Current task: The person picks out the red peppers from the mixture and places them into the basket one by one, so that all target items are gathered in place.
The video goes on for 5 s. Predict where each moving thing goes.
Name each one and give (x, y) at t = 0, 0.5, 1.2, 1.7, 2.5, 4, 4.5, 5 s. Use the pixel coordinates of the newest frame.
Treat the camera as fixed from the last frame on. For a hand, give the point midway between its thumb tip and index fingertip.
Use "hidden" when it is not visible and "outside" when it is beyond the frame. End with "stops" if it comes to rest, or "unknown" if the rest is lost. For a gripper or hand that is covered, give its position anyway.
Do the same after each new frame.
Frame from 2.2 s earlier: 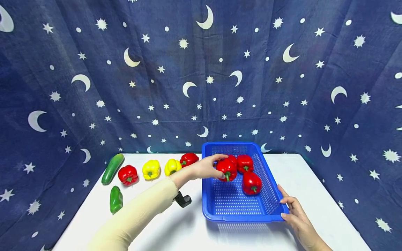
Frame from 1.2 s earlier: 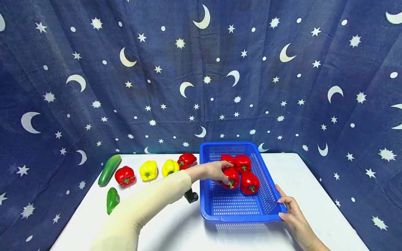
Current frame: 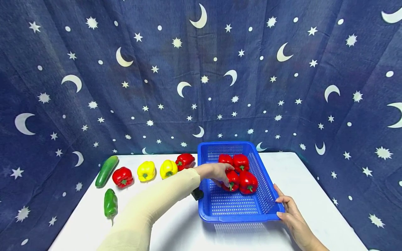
left hand: (234, 180) (233, 181) (231, 179) (230, 177) (222, 157) (137, 157) (126, 166) (124, 172)

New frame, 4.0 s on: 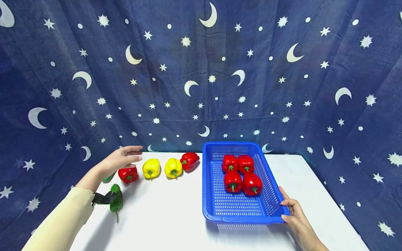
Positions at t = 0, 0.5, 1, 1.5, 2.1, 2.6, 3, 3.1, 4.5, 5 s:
red bell pepper: (128, 174) (128, 174) (128, 174) (129, 173) (129, 174) (129, 174) (130, 174) (130, 174) (128, 164) (140, 159)
left hand: (143, 154) (132, 163) (130, 168) (129, 170) (129, 171) (129, 172) (129, 172) (128, 172) (128, 161) (141, 155)

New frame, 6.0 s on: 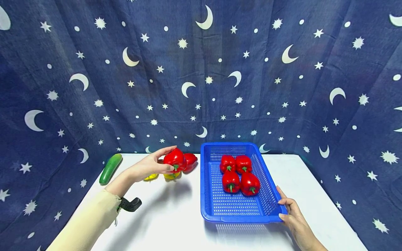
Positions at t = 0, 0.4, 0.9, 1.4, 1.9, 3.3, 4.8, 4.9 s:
red bell pepper: (175, 161) (192, 164) (214, 172) (233, 180) (248, 191) (257, 203) stops
left hand: (176, 159) (192, 162) (215, 171) (235, 179) (250, 190) (259, 203) stops

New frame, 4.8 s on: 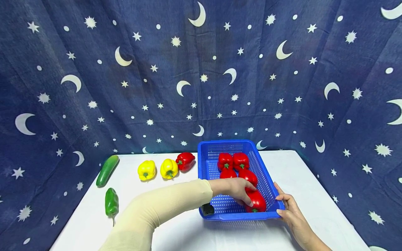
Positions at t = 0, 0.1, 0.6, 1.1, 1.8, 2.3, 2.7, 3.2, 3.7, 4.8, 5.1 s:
left hand: (256, 201) (256, 201) (253, 197) (253, 195) (250, 181) (231, 161) (214, 151) (193, 145) (186, 147) (189, 156) (188, 156)

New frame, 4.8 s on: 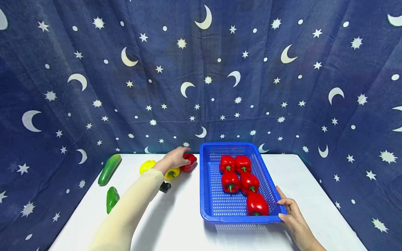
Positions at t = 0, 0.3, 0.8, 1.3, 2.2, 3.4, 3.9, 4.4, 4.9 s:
red bell pepper: (188, 162) (188, 162) (187, 163) (189, 165) (183, 186) (180, 189) stops
left hand: (191, 157) (191, 157) (191, 159) (193, 163) (185, 185) (180, 186) stops

